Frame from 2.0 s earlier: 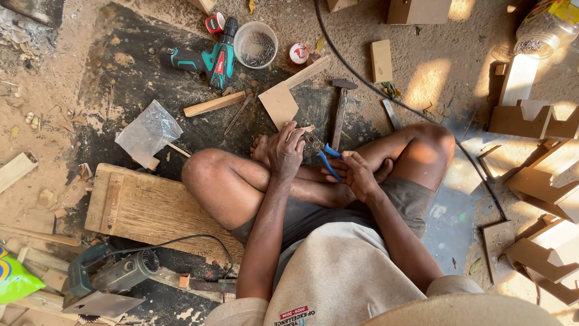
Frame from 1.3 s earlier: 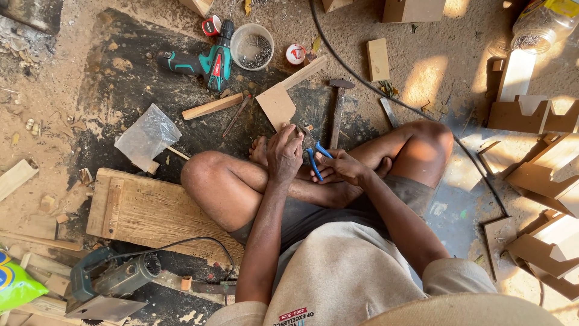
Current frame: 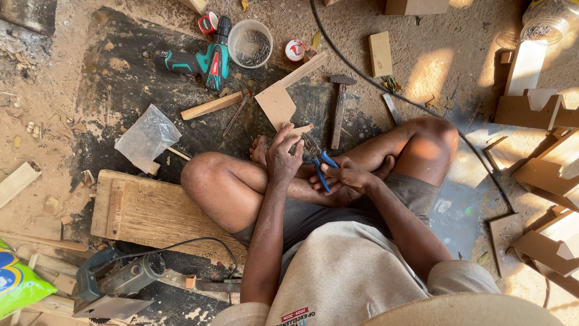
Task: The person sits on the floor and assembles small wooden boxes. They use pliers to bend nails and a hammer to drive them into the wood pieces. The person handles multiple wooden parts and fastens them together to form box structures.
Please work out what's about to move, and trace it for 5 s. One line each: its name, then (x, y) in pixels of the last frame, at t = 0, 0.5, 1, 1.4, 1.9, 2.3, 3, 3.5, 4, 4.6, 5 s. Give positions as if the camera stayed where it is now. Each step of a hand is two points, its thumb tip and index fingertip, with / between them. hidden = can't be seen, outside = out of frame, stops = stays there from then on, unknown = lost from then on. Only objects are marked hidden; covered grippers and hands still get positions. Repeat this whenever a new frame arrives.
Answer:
blue-handled pliers: (319, 161) (329, 147) (327, 140) (317, 124) (314, 123) (313, 121) (308, 128) (313, 127) (306, 128) (311, 126) (328, 124)
left hand: (300, 143)/(297, 138) (303, 144)/(297, 131) (312, 144)/(304, 130) (310, 139)/(303, 128) (310, 139)/(304, 127) (302, 134)/(302, 127) (302, 133)/(301, 127) (301, 137)/(301, 130) stops
right hand: (323, 166)/(317, 172) (330, 153)/(336, 158) (327, 141)/(340, 150) (321, 118)/(325, 111) (337, 101)/(327, 102) (340, 106)/(322, 111) (308, 131)/(304, 118) (334, 114)/(322, 115) (317, 127)/(309, 119) (332, 100)/(326, 107) (370, 101)/(358, 108)

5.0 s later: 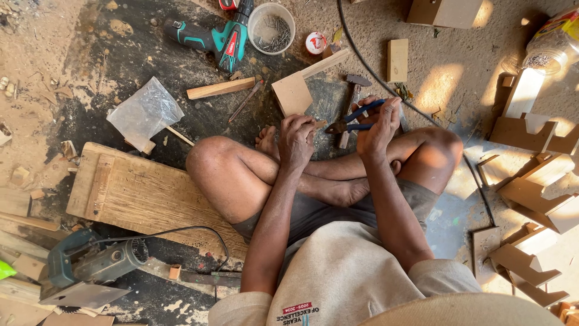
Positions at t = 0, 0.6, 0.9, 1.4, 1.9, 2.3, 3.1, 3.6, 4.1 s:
blue-handled pliers: (350, 120) (336, 121) (328, 124) (332, 121) (348, 121) (344, 124) (337, 159) (335, 151) (341, 156)
left hand: (313, 132)/(314, 125) (318, 138)/(314, 126) (316, 137)/(312, 125) (314, 132)/(311, 125) (316, 139)/(310, 126) (313, 136)/(309, 126) (308, 132)/(310, 125) (305, 135)/(311, 124) (294, 137)/(289, 120)
right hand: (396, 102)/(382, 108) (374, 110)/(356, 107) (352, 120)/(342, 115) (368, 94)/(355, 101) (399, 98)/(382, 98) (386, 107)/(378, 101) (343, 153)/(351, 142) (334, 151)/(339, 143) (342, 153)/(336, 150)

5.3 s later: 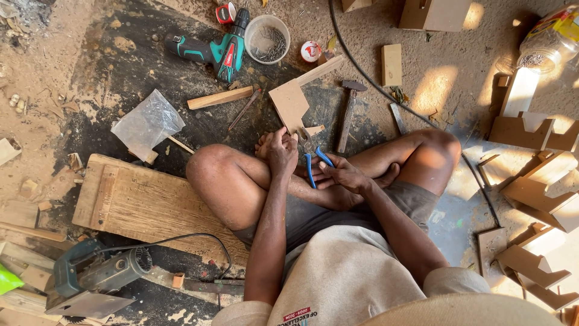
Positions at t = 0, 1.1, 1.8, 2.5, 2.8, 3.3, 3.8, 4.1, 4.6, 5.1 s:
left hand: (295, 136)/(286, 127) (291, 139)/(288, 131) (293, 132)/(288, 129) (296, 135)/(290, 132) (295, 135)/(291, 133) (297, 134)/(295, 133) (296, 134)/(293, 132) (296, 131)/(294, 129) (299, 121)/(295, 122) (298, 122)/(296, 122)
right hand: (321, 163)/(312, 162) (314, 156)/(313, 168) (321, 159)/(314, 165) (323, 151)/(315, 161) (321, 153)/(310, 163) (316, 156)/(312, 166) (315, 155)/(313, 165) (316, 153)/(316, 165) (315, 155)/(316, 168) (322, 153)/(316, 160)

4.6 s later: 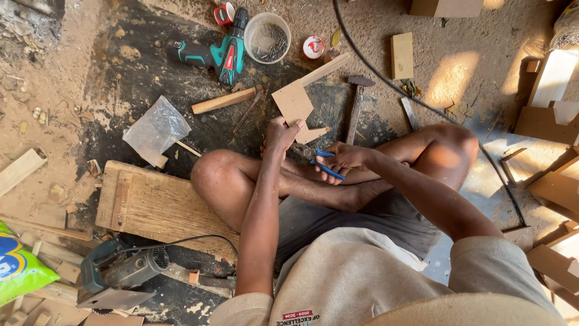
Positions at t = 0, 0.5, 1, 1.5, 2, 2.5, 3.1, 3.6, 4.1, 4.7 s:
blue-handled pliers: (320, 160) (323, 153) (322, 153) (325, 162) (335, 151) (338, 144) (345, 123) (347, 115) (336, 128) (331, 147)
left hand: (302, 121)/(299, 122) (301, 123)/(299, 122) (302, 123)/(299, 123) (303, 123)/(297, 127) (302, 122)/(295, 125) (301, 126)/(283, 119) (318, 134)/(279, 115) (309, 129)/(298, 124) stops
right hand: (319, 157)/(320, 169) (325, 155)/(320, 162) (323, 156)/(323, 166) (328, 166)/(325, 172) (339, 156)/(330, 159) (342, 146)/(337, 152) (360, 114)/(352, 109) (382, 93)/(363, 102) (356, 119)/(341, 124) (332, 154)/(317, 141)

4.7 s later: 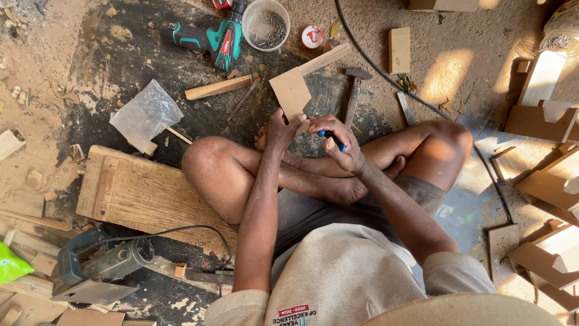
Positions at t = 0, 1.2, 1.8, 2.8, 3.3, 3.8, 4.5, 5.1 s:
blue-handled pliers: (327, 135) (329, 117) (325, 113) (325, 111) (325, 110) (342, 101) (379, 106) (386, 104)
right hand: (329, 142)/(313, 128) (347, 118)/(328, 94) (328, 107)/(319, 106) (349, 100)/(337, 98) (331, 101)/(319, 100) (377, 74)/(363, 75) (409, 75)/(391, 82) (341, 107)/(358, 98)

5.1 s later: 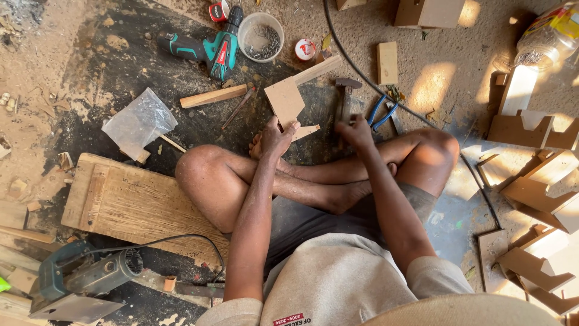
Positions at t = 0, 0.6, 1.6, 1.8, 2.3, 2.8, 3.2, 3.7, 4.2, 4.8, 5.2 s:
hammer with wooden handle: (345, 105) (316, 158) (324, 151) (329, 148) (333, 151) (341, 157) (355, 152) (362, 141) (361, 157) (380, 136) (379, 126)
left hand: (300, 123)/(286, 121) (296, 125)/(290, 121) (299, 123)/(294, 123) (300, 124)/(294, 125) (301, 124)/(298, 124) (302, 126)/(298, 125) (301, 126)/(297, 127) (301, 126)/(297, 127) (302, 125)/(298, 125) (308, 122)/(279, 97) (316, 140)/(306, 115)
right hand: (336, 121)/(353, 113) (329, 182)/(328, 164) (333, 177)/(334, 161) (338, 174)/(335, 158) (337, 177)/(336, 161) (350, 179)/(348, 162) (363, 168)/(357, 154) (360, 167)/(355, 151) (363, 166)/(354, 153) (360, 171)/(372, 146) (363, 161)/(368, 133)

